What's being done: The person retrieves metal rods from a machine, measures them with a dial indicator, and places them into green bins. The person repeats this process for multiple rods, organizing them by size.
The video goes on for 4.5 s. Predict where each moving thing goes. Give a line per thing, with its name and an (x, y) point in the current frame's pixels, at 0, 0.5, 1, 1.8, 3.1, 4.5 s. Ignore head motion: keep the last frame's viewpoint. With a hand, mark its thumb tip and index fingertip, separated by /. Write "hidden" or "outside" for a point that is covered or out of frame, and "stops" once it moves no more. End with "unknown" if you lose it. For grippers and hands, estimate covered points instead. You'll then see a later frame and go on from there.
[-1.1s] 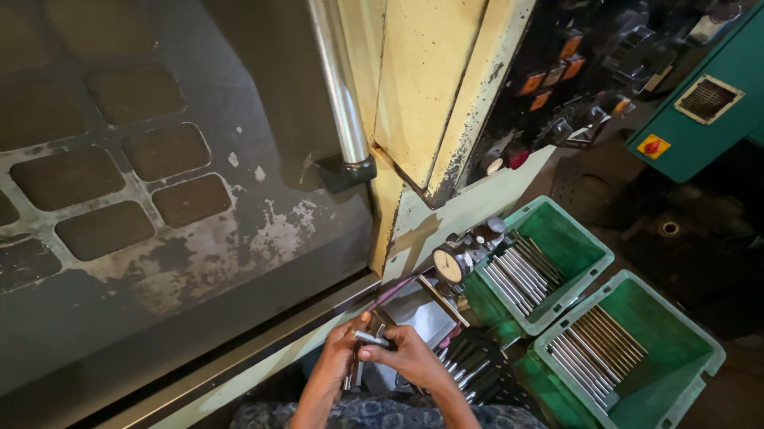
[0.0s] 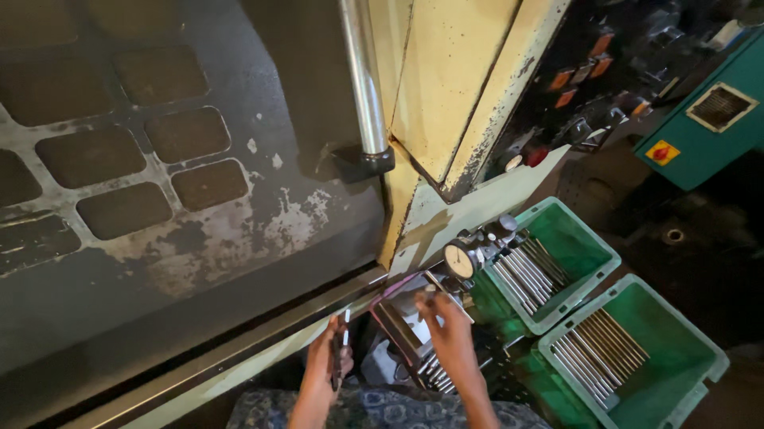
short steel rod: (429, 299) (444, 300) (455, 312) (465, 296) (390, 372) (454, 359)
flat dark metal snap gauge: (340, 353) (357, 374) (359, 383) (360, 383) (384, 360) (422, 363)
left hand: (331, 319)/(343, 332) (349, 343)/(363, 353) (351, 350)/(366, 360) (351, 353)/(368, 361) (370, 343)/(388, 356) (407, 337)/(423, 331)
right hand: (420, 307)/(422, 301) (431, 318)/(434, 313) (445, 323)/(445, 314) (455, 306)/(458, 301) (387, 391)/(397, 375) (434, 369)/(437, 370)

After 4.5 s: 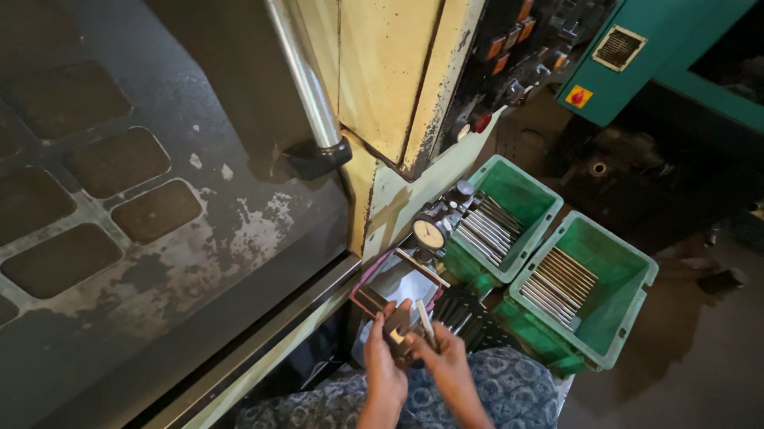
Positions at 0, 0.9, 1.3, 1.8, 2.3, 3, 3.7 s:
short steel rod: (426, 324) (473, 263) hidden hidden hidden hidden hidden
flat dark metal snap gauge: (398, 335) (381, 348) (402, 359) hidden hidden hidden hidden
short steel rod: hidden hidden hidden hidden hidden (442, 319) (414, 318)
left hand: (379, 315)/(393, 305) (372, 333)/(377, 324) (390, 334)/(396, 328) (436, 349)/(436, 335) (416, 328)/(416, 330) (423, 329)/(423, 324) (401, 328)/(396, 308)
right hand: (410, 337)/(413, 338) (470, 271)/(477, 263) (477, 222)/(478, 211) (469, 233)/(469, 227) (438, 312)/(450, 316) (449, 304)/(448, 318) (448, 309)/(435, 315)

